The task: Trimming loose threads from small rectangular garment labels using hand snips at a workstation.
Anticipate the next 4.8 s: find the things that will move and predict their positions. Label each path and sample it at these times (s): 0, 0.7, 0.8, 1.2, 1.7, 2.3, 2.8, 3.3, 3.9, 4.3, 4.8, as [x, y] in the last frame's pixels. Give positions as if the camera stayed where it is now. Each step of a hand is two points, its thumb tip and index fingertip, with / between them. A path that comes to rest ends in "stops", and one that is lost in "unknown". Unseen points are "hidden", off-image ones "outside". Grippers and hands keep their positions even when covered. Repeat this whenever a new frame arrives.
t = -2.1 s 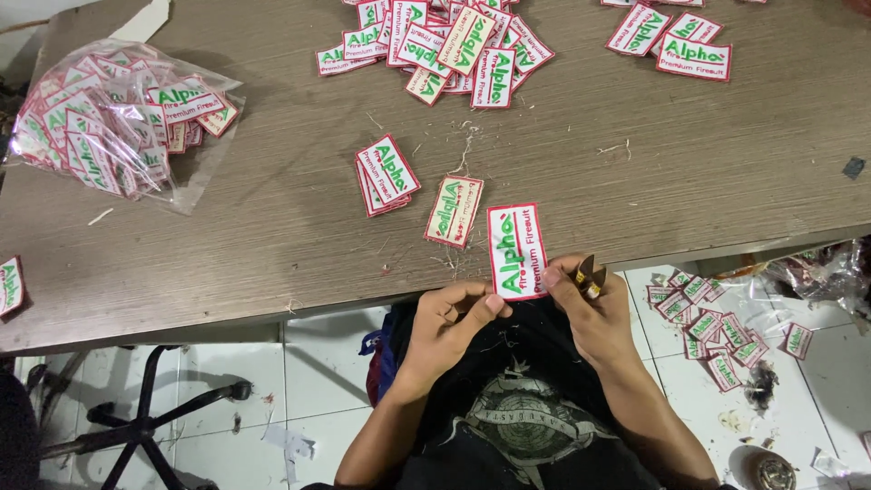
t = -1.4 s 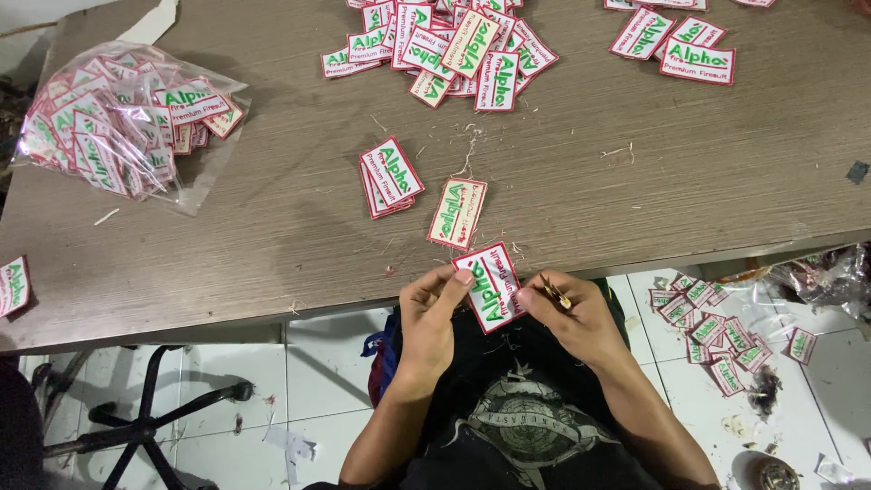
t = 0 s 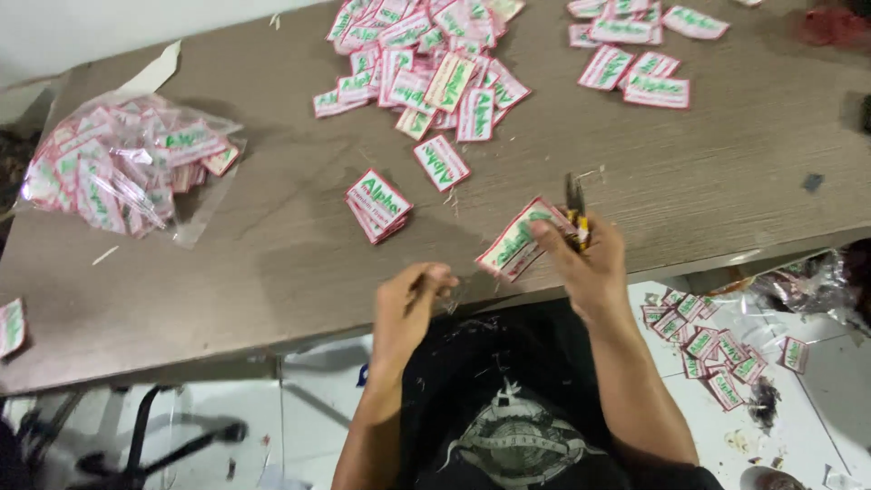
yellow-handled thread snips: [577, 218] [555, 230] [558, 237] [541, 261] [667, 208] [558, 262] [577, 254] [529, 279] [530, 275] [568, 264] hidden
red-bordered Alpha label: [523, 240] [512, 255] [514, 261] [517, 288] [502, 278] [507, 299] [486, 288] [504, 297] [493, 303] [492, 315] [487, 318]
left hand: [438, 270]/[449, 271] [504, 280]/[507, 259] [515, 282]/[517, 290] [517, 300]/[513, 313] [496, 294]/[491, 311] [500, 288]/[503, 282] [485, 278]/[481, 264] [495, 287]/[504, 267] [485, 292]/[493, 275] [485, 302]/[492, 295] [486, 304]/[484, 299]
right hand: [523, 220]/[542, 222] [513, 227]/[526, 247] [517, 231]/[530, 247] [479, 278]/[492, 264] [637, 214]/[621, 214] [526, 257]/[528, 274] [576, 259]/[562, 265] [518, 289]/[538, 291] [524, 291]/[533, 293] [527, 255]/[524, 246] [537, 283]/[534, 304]

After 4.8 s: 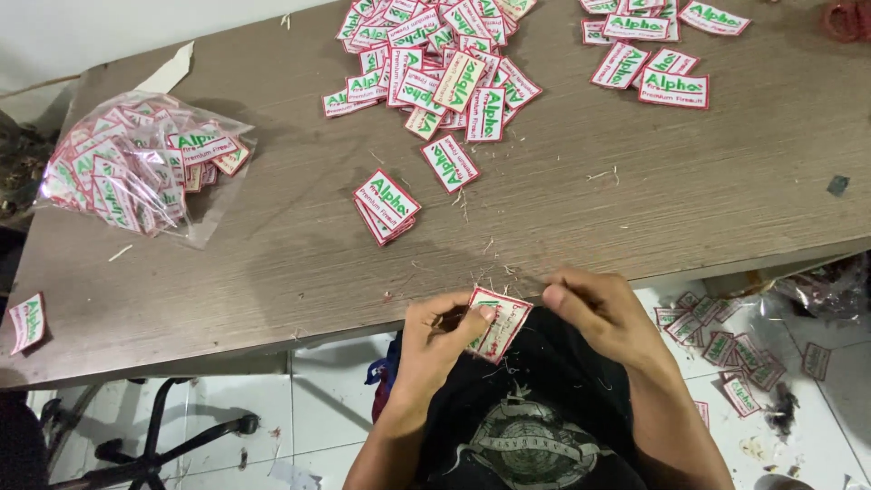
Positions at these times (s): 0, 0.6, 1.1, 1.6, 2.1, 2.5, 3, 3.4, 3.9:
yellow-handled thread snips: hidden hidden [546, 305] [546, 302] [541, 305] [566, 287] [573, 291] [569, 292] [557, 287]
red-bordered Alpha label: [495, 324] [497, 325] [498, 329] [499, 330] [501, 333] [503, 293] [487, 322] [486, 322] [496, 309]
left hand: [495, 310]/[492, 305] [496, 311]/[496, 307] [500, 315]/[499, 310] [501, 316]/[500, 309] [510, 317]/[509, 312] [496, 311]/[490, 305] [409, 298]/[457, 255] [406, 293]/[481, 297] [495, 318]/[490, 306]
right hand: [547, 290]/[544, 311] [552, 298]/[566, 329] [539, 309]/[550, 331] [541, 305]/[554, 330] [530, 308]/[541, 327] [543, 311]/[561, 313] [527, 301]/[549, 298] [530, 299]/[552, 293] [520, 300]/[534, 263]

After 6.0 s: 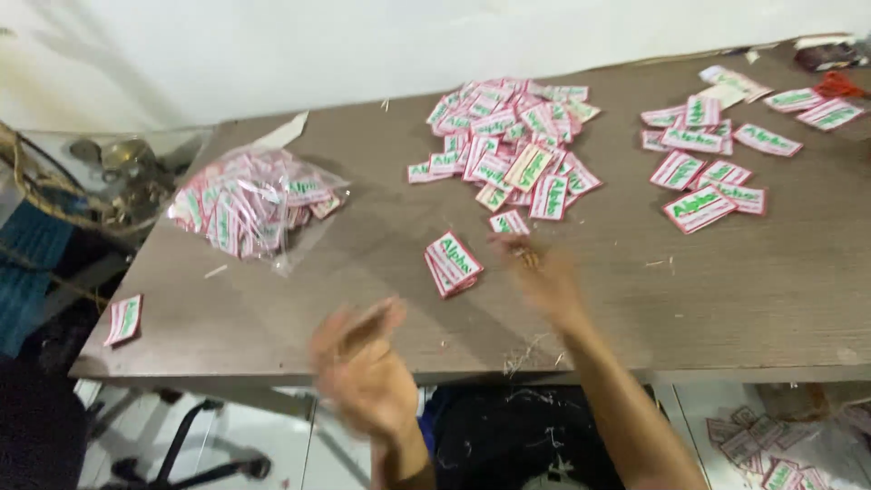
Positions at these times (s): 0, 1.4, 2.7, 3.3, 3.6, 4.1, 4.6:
yellow-handled thread snips: [527, 255] hidden [574, 307] [565, 322] [580, 322] [611, 326] [563, 341]
red-bordered Alpha label: [455, 259] [424, 302] [506, 326] [491, 318] [507, 332] [509, 329] [516, 362]
left hand: [340, 373]/[334, 341] [414, 299]/[415, 299] [532, 326]/[517, 330] [511, 310]/[506, 319] [490, 324]/[513, 307] [514, 323]/[505, 311] [527, 353]/[518, 328]
right hand: [501, 251]/[496, 246] [536, 346]/[523, 327] [547, 308]/[544, 318] [539, 314]/[539, 329] [558, 315]/[552, 331] [622, 309]/[594, 323] [533, 331]/[539, 328]

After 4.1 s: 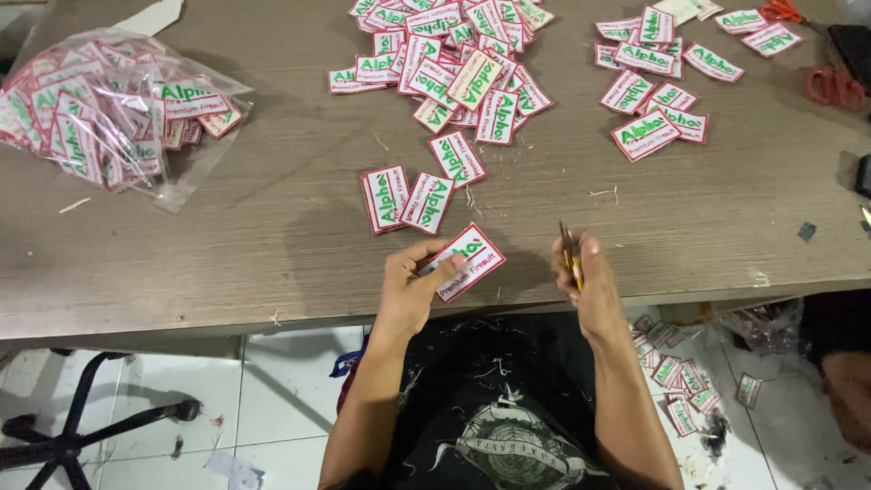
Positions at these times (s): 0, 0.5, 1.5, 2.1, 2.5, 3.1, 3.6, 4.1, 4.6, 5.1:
yellow-handled thread snips: [572, 257] [521, 274] [506, 285] [518, 288] [519, 285] [500, 278] [483, 272] [499, 272] [515, 273] [525, 273]
red-bordered Alpha label: [463, 263] [470, 298] [452, 271] [467, 283] [471, 289] [470, 291] [468, 293] [474, 295] [476, 277] [468, 292]
left hand: [469, 257]/[458, 244] [484, 291]/[474, 263] [472, 274]/[455, 258] [465, 255]/[459, 257] [471, 262]/[468, 267] [471, 262]/[471, 262] [472, 262]/[474, 262] [476, 266]/[476, 263] [413, 232]/[427, 227] [477, 265]/[477, 266]
right hand: [586, 239]/[553, 253] [489, 265]/[495, 261] [503, 273]/[498, 299] [511, 280]/[506, 286] [500, 274]/[493, 282] [492, 272]/[484, 291] [488, 271]/[481, 287] [493, 267]/[484, 286] [486, 273]/[490, 283] [492, 279]/[505, 285]

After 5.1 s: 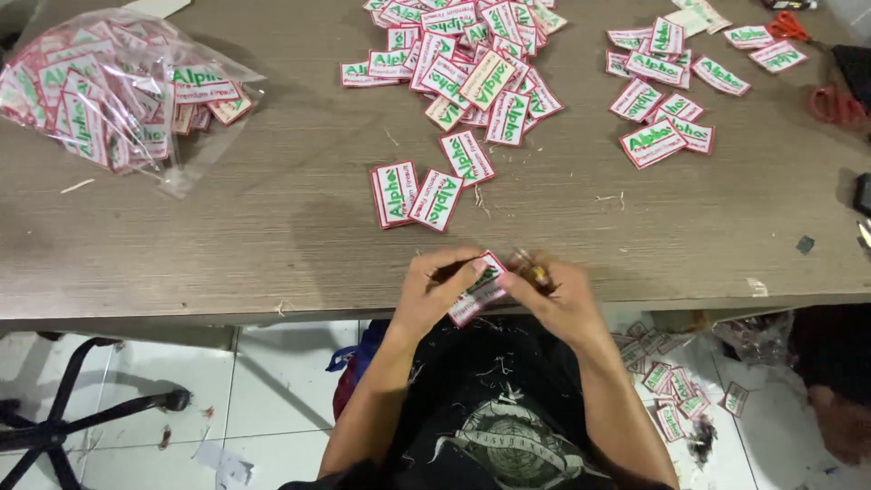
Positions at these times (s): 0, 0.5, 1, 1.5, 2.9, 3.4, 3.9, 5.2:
yellow-handled thread snips: [535, 271] [530, 259] [569, 243] [524, 257] [514, 274] [511, 271] [508, 266] [538, 268]
red-bordered Alpha label: [478, 287] [482, 244] [473, 243] [456, 244] [458, 246] [453, 244] [453, 245] [479, 254]
left hand: [489, 261]/[489, 262] [480, 269]/[481, 254] [486, 262]/[477, 283] [490, 262]/[471, 276] [490, 262]/[469, 280] [489, 259]/[469, 278] [491, 256]/[472, 277] [405, 241]/[479, 262]
right hand: [502, 275]/[514, 282] [500, 257]/[506, 270] [539, 244]/[528, 250] [542, 251]/[518, 285] [517, 259]/[512, 292] [517, 263]/[511, 293] [518, 260]/[514, 295] [505, 263]/[510, 273]

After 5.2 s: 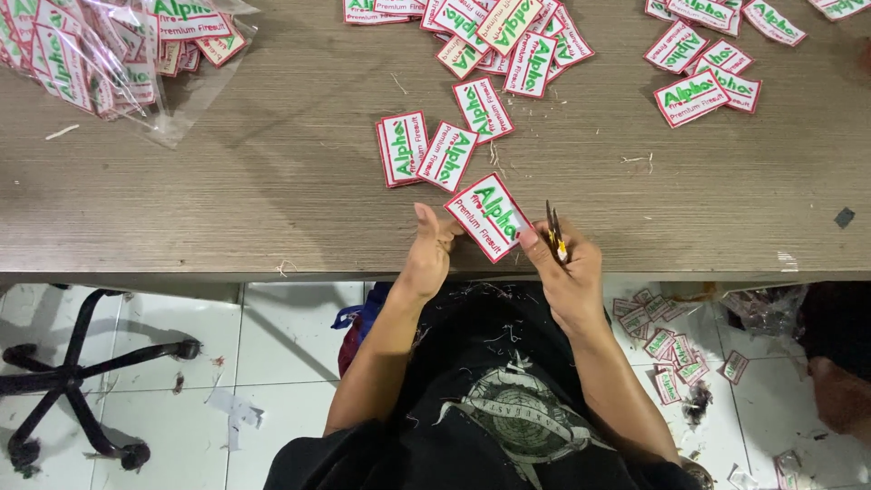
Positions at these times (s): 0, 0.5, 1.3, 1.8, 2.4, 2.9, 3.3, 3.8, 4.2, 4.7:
yellow-handled thread snips: [557, 235] [581, 150] [529, 201] [570, 196] [577, 197] [543, 217] [544, 215] [530, 229] [533, 231] [542, 244]
red-bordered Alpha label: [491, 218] outside [507, 5] stops
red-bordered Alpha label: [446, 155] [446, 155] [449, 153] [526, 182] [526, 187] [501, 229] [500, 222] [495, 200] stops
left hand: [414, 202]/[494, 227] [393, 202]/[468, 195] [441, 182]/[411, 160] [471, 184]/[470, 183] [456, 173]/[466, 174] [505, 191]/[499, 188] [485, 193]/[482, 178] [497, 208]/[498, 209] [493, 212]/[501, 213] [494, 233]/[501, 229]
right hand: [521, 229]/[526, 239] [567, 141]/[555, 140] [502, 202]/[496, 203] [530, 190]/[546, 228] [527, 194]/[541, 221] [510, 233]/[522, 242] [510, 229]/[521, 234] [508, 230]/[528, 218] [513, 230]/[535, 218] [523, 242]/[548, 227]

